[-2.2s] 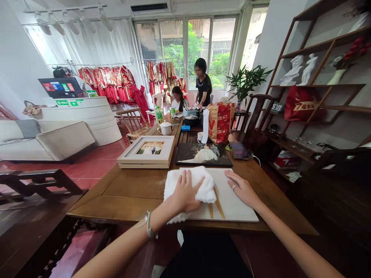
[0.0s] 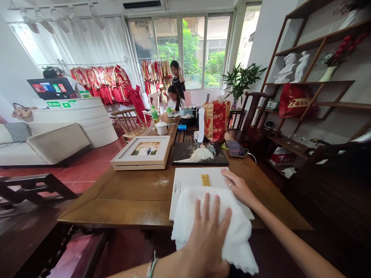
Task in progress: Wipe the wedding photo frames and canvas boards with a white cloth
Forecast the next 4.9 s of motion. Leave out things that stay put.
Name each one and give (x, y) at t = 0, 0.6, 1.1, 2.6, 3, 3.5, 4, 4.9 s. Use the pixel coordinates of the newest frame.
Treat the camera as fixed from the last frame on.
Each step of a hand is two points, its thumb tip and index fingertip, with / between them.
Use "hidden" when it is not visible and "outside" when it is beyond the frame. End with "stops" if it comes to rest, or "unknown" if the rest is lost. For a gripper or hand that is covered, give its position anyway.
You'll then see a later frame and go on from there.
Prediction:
white cloth: (213, 225) (207, 175) (230, 234) (206, 193) (203, 199) (197, 205) (190, 178) (181, 184)
left hand: (229, 262)/(229, 207) (221, 184)/(217, 170) outside/(247, 218) (220, 212)/(220, 184) (217, 221)/(217, 188) (210, 231)/(214, 194) (200, 189)/(204, 171) (189, 190)/(194, 176)

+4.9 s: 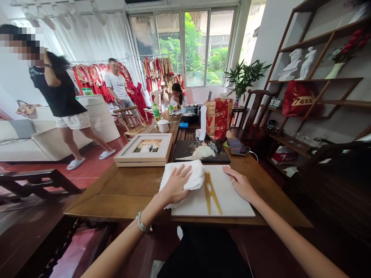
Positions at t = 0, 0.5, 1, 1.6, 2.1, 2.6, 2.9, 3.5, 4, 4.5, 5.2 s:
white cloth: (183, 181) (182, 215) (181, 173) (189, 194) (203, 187) (208, 179) (208, 172) (228, 222) (208, 175) (215, 197) (215, 216)
left hand: (191, 187)/(195, 173) (185, 243)/(203, 207) (192, 171)/(194, 166) (197, 213)/(204, 185) (216, 206)/(217, 178) (224, 193)/(221, 172) (224, 172)/(219, 168) (252, 262)/(246, 208) (224, 185)/(220, 167) (233, 219)/(227, 186) (232, 252)/(234, 205)

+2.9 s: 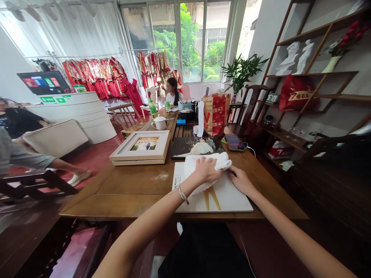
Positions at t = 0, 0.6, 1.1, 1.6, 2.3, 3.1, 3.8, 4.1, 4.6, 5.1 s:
white cloth: (206, 168) (227, 217) (206, 172) (213, 193) (214, 212) (204, 211) (185, 178) (187, 212) (179, 171) (178, 211)
left hand: (222, 168)/(217, 165) (250, 255)/(244, 203) (222, 181)/(218, 164) (231, 214)/(225, 182) (231, 246)/(233, 200) (211, 242)/(221, 198) (195, 195)/(199, 172) (188, 243)/(206, 201) (183, 177)/(189, 165) (175, 241)/(198, 202)

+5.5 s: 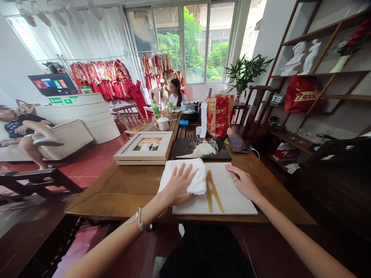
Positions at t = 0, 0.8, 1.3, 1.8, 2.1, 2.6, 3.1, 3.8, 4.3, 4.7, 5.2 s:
white cloth: (183, 178) (189, 171) (189, 205) (190, 171) (197, 203) (201, 180) (210, 209) (213, 189) (212, 175) (214, 180) (225, 208)
left hand: (187, 193)/(197, 172) (197, 182)/(200, 167) (192, 229)/(210, 196) (200, 175)/(199, 171) (210, 230)/(215, 191) (212, 192)/(214, 169) (225, 242)/(230, 197) (229, 207)/(229, 180) (228, 178)/(225, 160) (230, 193)/(226, 171) (247, 234)/(236, 191)

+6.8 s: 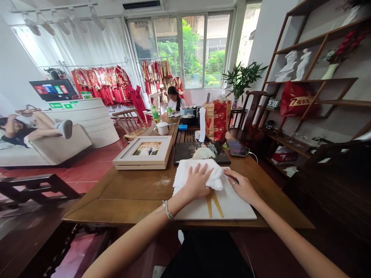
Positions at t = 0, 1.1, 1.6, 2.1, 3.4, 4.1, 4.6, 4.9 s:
white cloth: (198, 177) (194, 212) (188, 175) (189, 209) (191, 178) (188, 175) (183, 209) (187, 176)
left hand: (206, 189)/(213, 169) (198, 238)/(212, 198) (199, 185)/(203, 167) (195, 234)/(206, 197) (198, 186)/(202, 173) (197, 180)/(200, 169) (185, 227)/(202, 202) (197, 175)/(198, 168)

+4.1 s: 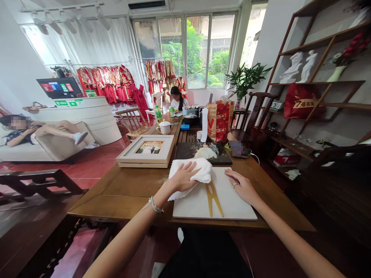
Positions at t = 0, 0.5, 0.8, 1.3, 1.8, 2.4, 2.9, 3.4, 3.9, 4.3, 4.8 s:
white cloth: (190, 175) (184, 207) (189, 175) (211, 201) (211, 177) (225, 207) (220, 203) (221, 232) (190, 178) (182, 213) (187, 180)
left hand: (198, 180)/(201, 169) (186, 225)/(203, 202) (198, 175)/(199, 167) (221, 224)/(230, 199) (224, 181)/(224, 172) (240, 237)/(241, 201) (237, 220)/(233, 191) (235, 275)/(239, 219) (198, 188)/(203, 172) (184, 240)/(200, 203) (196, 191)/(198, 172)
right hand: (230, 179)/(223, 173) (231, 179)/(223, 173) (230, 179)/(223, 173) (231, 179)/(223, 173) (234, 182)/(225, 175) (232, 177)/(231, 177) (231, 177)/(228, 176) stops

